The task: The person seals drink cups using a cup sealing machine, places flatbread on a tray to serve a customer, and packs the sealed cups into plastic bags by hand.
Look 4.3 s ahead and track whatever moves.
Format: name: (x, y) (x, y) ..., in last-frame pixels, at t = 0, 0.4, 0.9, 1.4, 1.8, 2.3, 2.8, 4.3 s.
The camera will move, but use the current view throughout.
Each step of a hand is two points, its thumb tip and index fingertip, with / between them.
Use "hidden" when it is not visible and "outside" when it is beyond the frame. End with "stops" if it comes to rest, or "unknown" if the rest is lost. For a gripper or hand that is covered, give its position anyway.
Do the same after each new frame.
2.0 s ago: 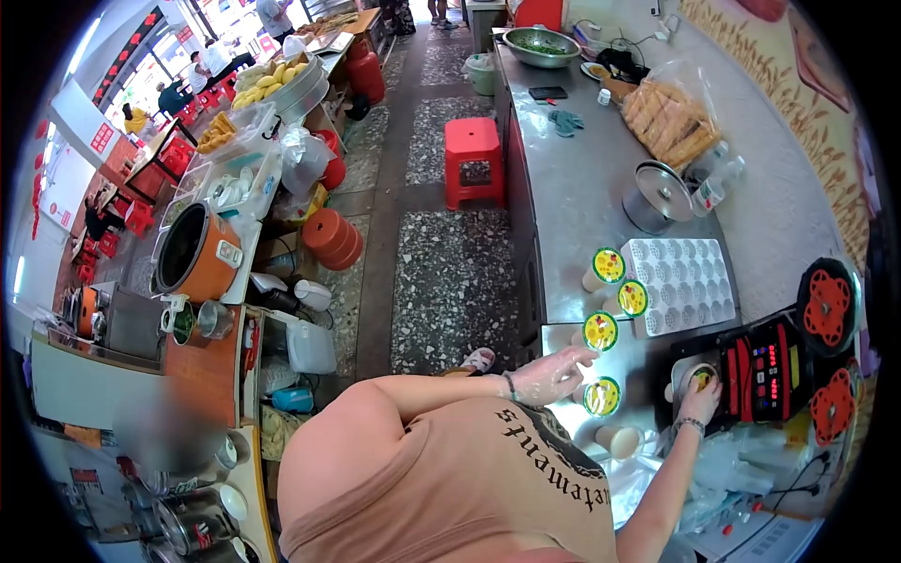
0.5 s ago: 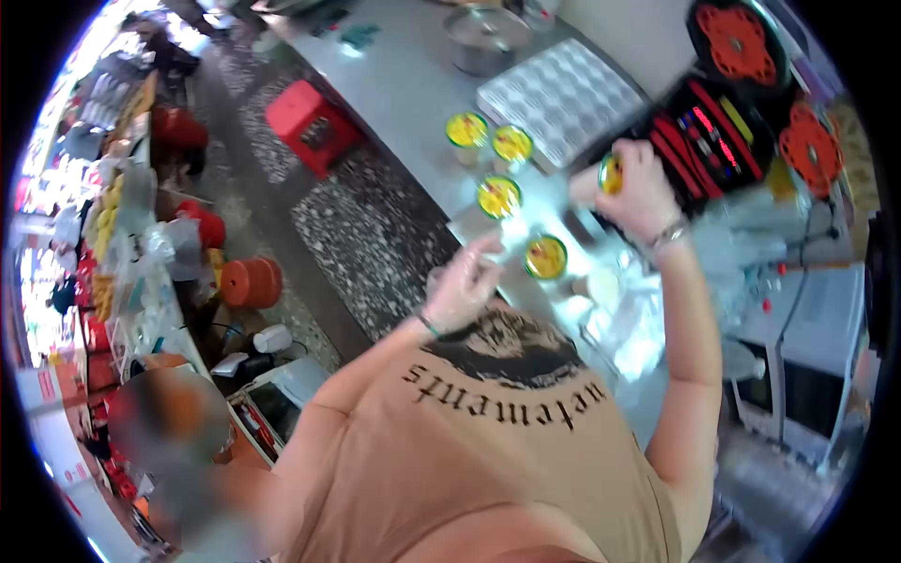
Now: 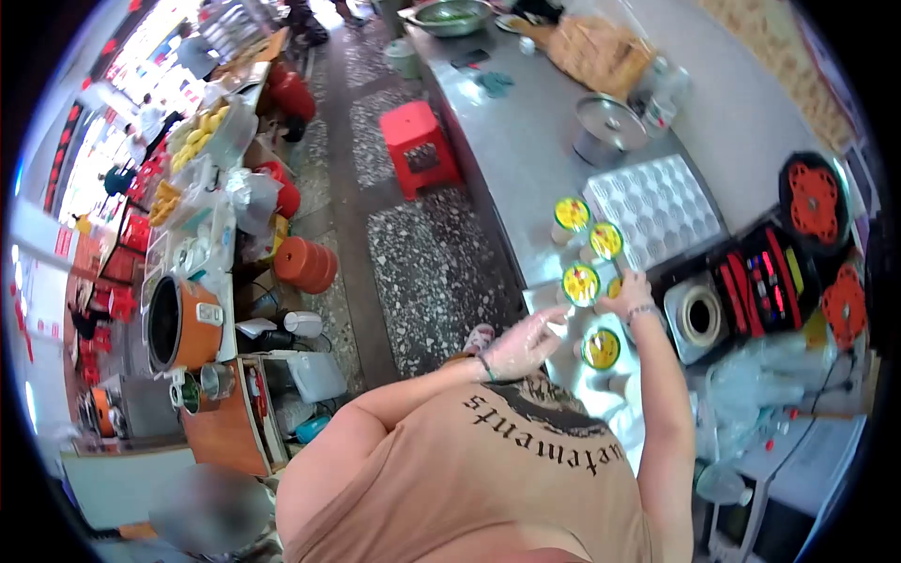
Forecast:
drink cup: (634, 386) (634, 386) (631, 385) (659, 376) (722, 313) (695, 308) (693, 306) (709, 304)
right hand: (603, 305)/(628, 268) (644, 389)/(667, 351) (632, 400)/(644, 367) (666, 395)/(681, 356) (731, 329)/(744, 295) (696, 315)/(708, 291) (689, 322)/(709, 295) (676, 431)/(667, 427)

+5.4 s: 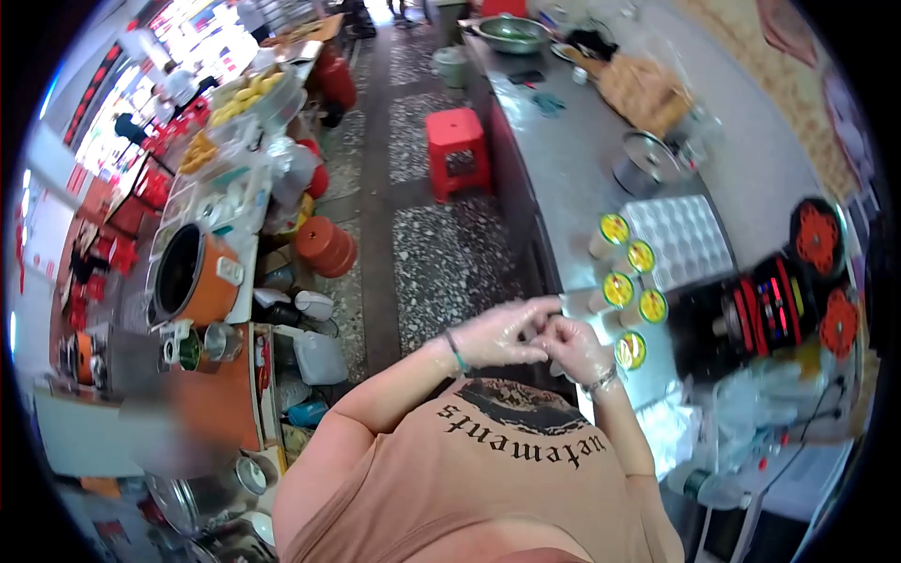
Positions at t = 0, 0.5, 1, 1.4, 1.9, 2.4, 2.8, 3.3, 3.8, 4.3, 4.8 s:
clear plastic bag: (542, 335) (428, 296) (428, 276) (465, 307) (525, 320) (532, 315) (525, 332) (518, 325) (521, 312) (535, 310) (539, 311)
left hand: (542, 356)/(554, 309) (386, 256)/(386, 258) (397, 269)/(416, 264) (428, 272)/(420, 253) (488, 283)/(502, 302) (523, 338)/(533, 311) (518, 327)/(524, 336) (519, 313)/(529, 321) (526, 299)/(534, 306) (540, 318)/(547, 327) (539, 338)/(533, 336)
right hand: (538, 340)/(551, 345) (451, 294)/(452, 299) (457, 269)/(455, 280) (494, 297)/(494, 317) (544, 298)/(537, 306) (547, 301)/(545, 316) (539, 314)/(546, 328) (527, 322)/(522, 313) (536, 318)/(533, 307) (541, 324)/(541, 306) (539, 331)/(537, 329)

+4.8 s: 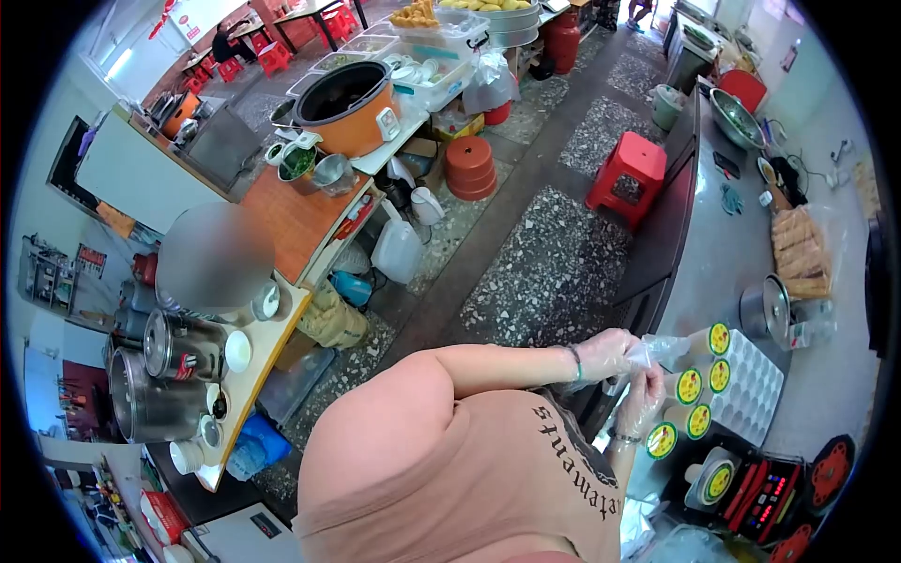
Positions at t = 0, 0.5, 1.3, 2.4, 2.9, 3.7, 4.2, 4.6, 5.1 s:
drink cup with yellow lid: (659, 441) (659, 441) (659, 441) (659, 441) (656, 434) (699, 458) (669, 390) (675, 382) (668, 378)
clear plastic bag: (656, 352) (644, 367) (669, 384) (643, 422) (608, 406) (624, 383) (688, 351) (679, 364) (668, 356)
left hand: (646, 372)/(637, 368) (656, 378)/(642, 382) (654, 394)/(661, 373) (643, 399)/(648, 406) (620, 389)/(620, 389) (624, 368)/(633, 351) (673, 373)/(682, 364) (670, 377)/(679, 352) (673, 351)/(681, 345)
right hand: (641, 368)/(640, 365) (635, 379)/(640, 370) (689, 374)/(691, 370) (656, 442)/(660, 433) (649, 435)/(675, 425) (715, 470)/(715, 433) (690, 417)/(708, 401) (698, 417)/(696, 389) (661, 410)/(703, 402)

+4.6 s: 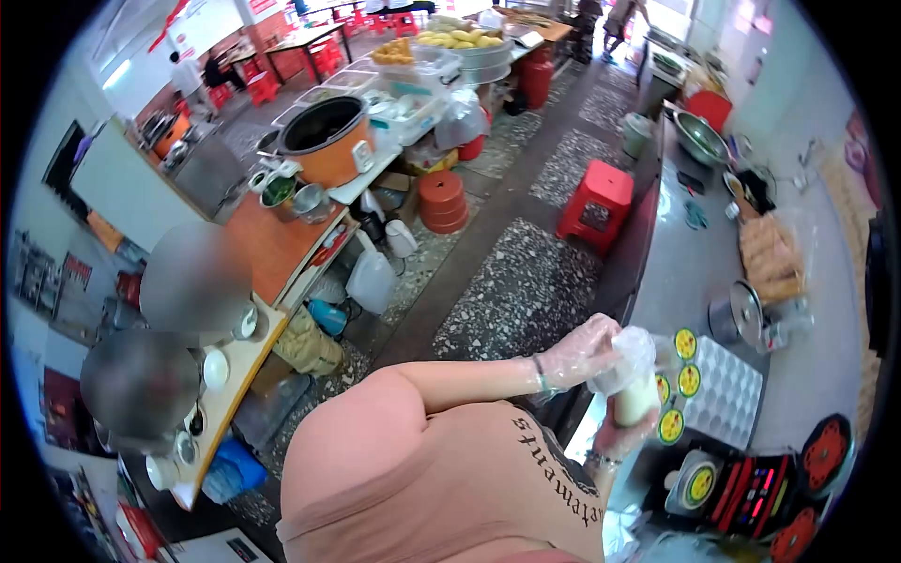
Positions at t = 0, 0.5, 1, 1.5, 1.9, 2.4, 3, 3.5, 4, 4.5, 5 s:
drink cup with yellow lid: (635, 383) (622, 377) (592, 415) (589, 436) (599, 468) (612, 468) (614, 469) (623, 462) (618, 456) (618, 465) (620, 463)
clear plastic bag: (626, 356) (616, 350) (599, 390) (595, 428) (595, 469) (606, 472) (610, 474) (617, 466) (614, 460) (616, 471) (617, 470)
left hand: (618, 368)/(627, 345) (618, 343)/(630, 340) (605, 375)/(608, 389) (609, 418)/(607, 432) (619, 452)/(612, 470) (607, 476)/(614, 450) (601, 472)/(632, 469) (606, 475)/(642, 447) (625, 454)/(625, 441) (599, 477)/(635, 465) (605, 471)/(634, 461)
right hand: (658, 411)/(655, 386) (615, 404)/(661, 394) (624, 403)/(639, 392) (624, 433)/(616, 431) (622, 469)/(619, 471) (634, 473)/(627, 473) (639, 488)/(633, 484) (649, 488)/(658, 486) (600, 464)/(643, 449) (615, 477)/(637, 474) (633, 481)/(628, 478)

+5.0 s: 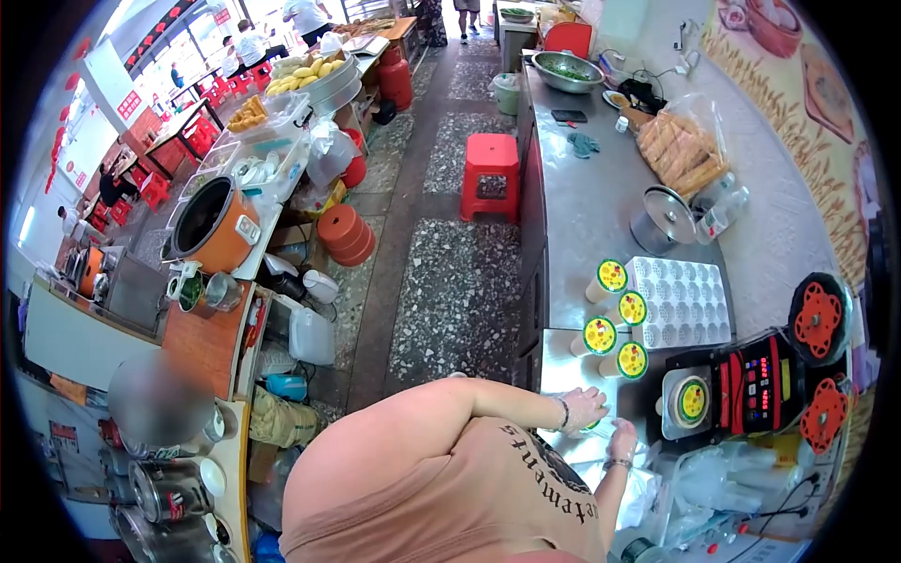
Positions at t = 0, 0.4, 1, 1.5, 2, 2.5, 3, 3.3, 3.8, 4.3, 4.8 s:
clear plastic bag: (590, 426) (592, 419) (592, 417) (587, 410) (583, 409) (584, 408) (583, 404) (573, 395) (576, 400) (578, 405) (581, 410)
left hand: (577, 432)/(604, 410) (583, 432)/(608, 404) (567, 415)/(574, 379) (570, 412)/(572, 396) (560, 423)/(565, 402) (570, 397)/(566, 394) (551, 393)/(554, 393) (560, 383)/(557, 383) (578, 386)/(575, 363) (580, 380)/(580, 384) (581, 383)/(582, 387)
right hand: (618, 426)/(612, 424) (607, 434)/(622, 422) (676, 406)/(681, 402) (681, 469)/(690, 464) (710, 475)/(715, 473) (725, 486)/(730, 479) (657, 433)/(663, 422) (586, 396)/(587, 390) (574, 398)/(576, 394) (569, 402)/(577, 390) (602, 418)/(605, 417)

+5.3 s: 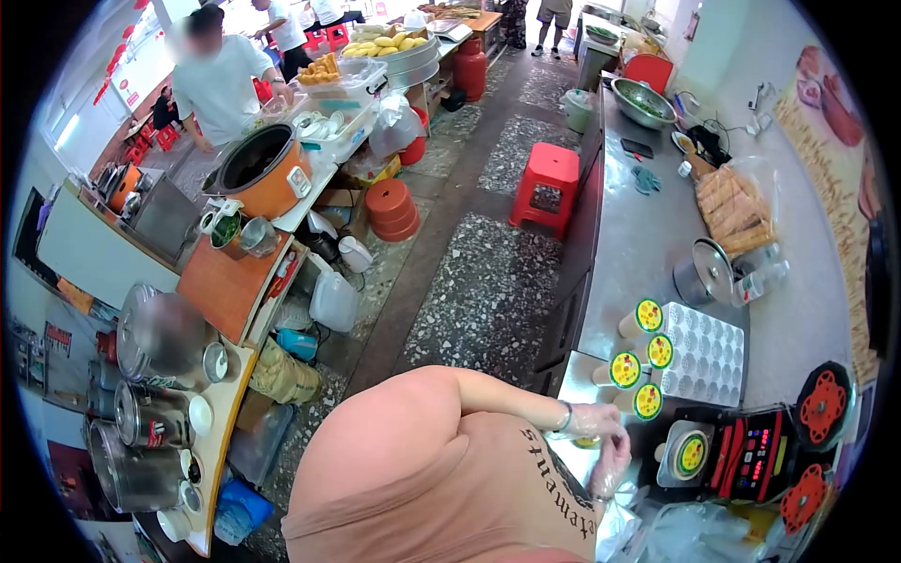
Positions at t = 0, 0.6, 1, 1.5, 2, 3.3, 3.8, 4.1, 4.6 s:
drink cup with yellow lid: (584, 438) (564, 458) (566, 395) (503, 271) (505, 212) (766, 341) (745, 342) (749, 336) (759, 319)
clear plastic bag: (591, 439) (573, 453) (560, 394) (502, 276) (503, 220) (763, 341) (746, 344) (749, 338) (758, 319)
left hand: (617, 430)/(615, 425) (619, 447)/(622, 433) (595, 441)/(603, 425) (533, 301)/(538, 302) (527, 228)/(532, 228) (680, 295)/(703, 291) (632, 273)/(645, 265) unknown
right hand: (609, 436)/(613, 429) (571, 447)/(613, 430) (567, 413)/(593, 398) (510, 283)/(524, 258) (511, 217)/(523, 194) (761, 315)/(779, 327) (747, 319)/(760, 327) unknown

